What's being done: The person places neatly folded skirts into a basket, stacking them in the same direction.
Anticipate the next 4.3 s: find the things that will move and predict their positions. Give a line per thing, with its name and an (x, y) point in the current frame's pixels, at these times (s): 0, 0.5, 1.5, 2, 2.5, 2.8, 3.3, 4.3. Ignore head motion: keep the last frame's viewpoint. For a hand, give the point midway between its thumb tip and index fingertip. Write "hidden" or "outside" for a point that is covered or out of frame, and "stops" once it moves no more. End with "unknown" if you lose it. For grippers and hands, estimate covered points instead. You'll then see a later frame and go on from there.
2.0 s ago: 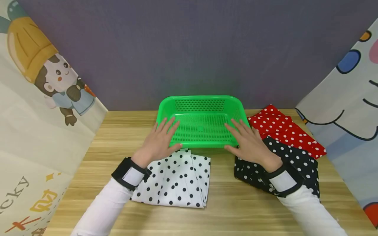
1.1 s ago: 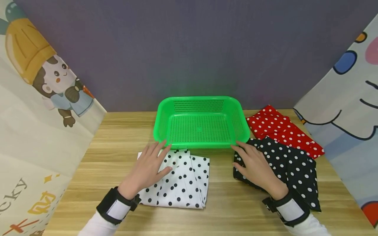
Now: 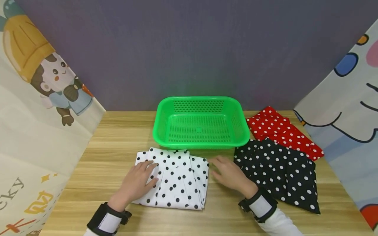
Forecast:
white polka-dot skirt: (171, 180) (171, 180) (178, 181) (188, 182) (195, 182) (200, 181) stops
left hand: (157, 173) (145, 176) (153, 183) (162, 185) (171, 184) (175, 184) (175, 182) (169, 177)
right hand: (211, 167) (194, 177) (201, 181) (212, 180) (221, 180) (225, 180) (225, 178) (235, 176)

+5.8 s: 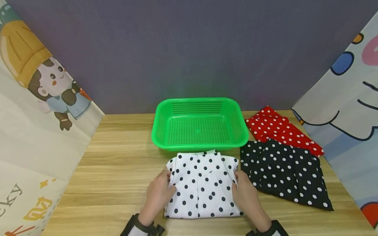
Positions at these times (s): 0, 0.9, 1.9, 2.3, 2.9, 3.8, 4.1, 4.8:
white polka-dot skirt: (203, 186) (202, 172) (200, 149) (201, 141) (200, 129) (200, 118) stops
left hand: (172, 184) (170, 172) (171, 148) (172, 140) (172, 126) (173, 116) (174, 115) (177, 113)
right hand: (237, 180) (239, 170) (235, 144) (235, 136) (233, 122) (230, 110) (228, 108) (227, 112)

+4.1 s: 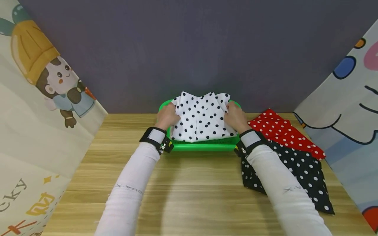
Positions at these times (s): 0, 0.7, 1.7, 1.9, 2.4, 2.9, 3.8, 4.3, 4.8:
white polka-dot skirt: (202, 117) (202, 119) (203, 127) (203, 128) stops
left hand: (176, 115) (179, 114) (182, 120) (183, 121) (184, 123) (184, 125) (176, 130) (174, 141) (175, 159)
right hand: (230, 110) (228, 113) (226, 124) (225, 124) (223, 124) (223, 122) (232, 125) (245, 138) (257, 161)

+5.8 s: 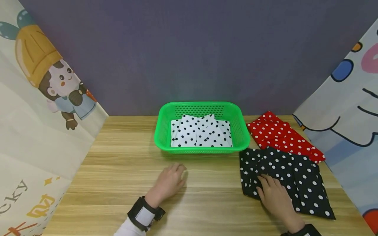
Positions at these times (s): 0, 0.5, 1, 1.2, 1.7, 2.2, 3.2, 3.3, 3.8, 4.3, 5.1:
black polka-dot skirt: (283, 180) (277, 187) (266, 191) (262, 192) (253, 193) (244, 193) (219, 189) (217, 189) (208, 187) (204, 187) (203, 187)
left hand: (186, 176) (198, 182) (212, 192) (217, 193) (220, 198) (211, 199) (188, 197) (186, 197) (180, 195) (177, 197) (175, 187)
right hand: (262, 184) (253, 193) (243, 199) (238, 200) (229, 205) (236, 201) (252, 189) (250, 189) (240, 188) (234, 187) (235, 181)

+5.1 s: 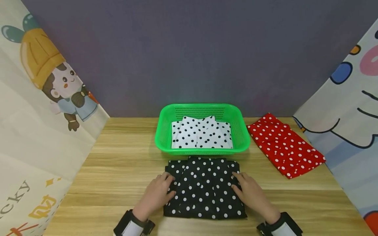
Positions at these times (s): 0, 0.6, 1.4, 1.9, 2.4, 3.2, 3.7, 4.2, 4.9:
black polka-dot skirt: (203, 188) (203, 188) (204, 188) (204, 188) (204, 191) (207, 181) (208, 169) (208, 153) (208, 130)
left hand: (176, 188) (175, 174) (176, 178) (177, 179) (177, 181) (176, 176) (178, 163) (179, 146) (180, 121)
right hand: (235, 182) (236, 173) (238, 176) (236, 176) (235, 177) (243, 170) (244, 157) (243, 140) (241, 116)

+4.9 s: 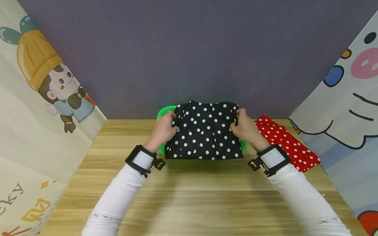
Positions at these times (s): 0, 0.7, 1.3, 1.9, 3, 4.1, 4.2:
black polka-dot skirt: (204, 131) (202, 123) (202, 127) (202, 130) (200, 134) stops
left hand: (177, 122) (177, 115) (178, 118) (180, 120) (178, 128) (174, 128) (174, 129)
right hand: (237, 118) (231, 110) (227, 113) (226, 115) (223, 129) (248, 122) (252, 124)

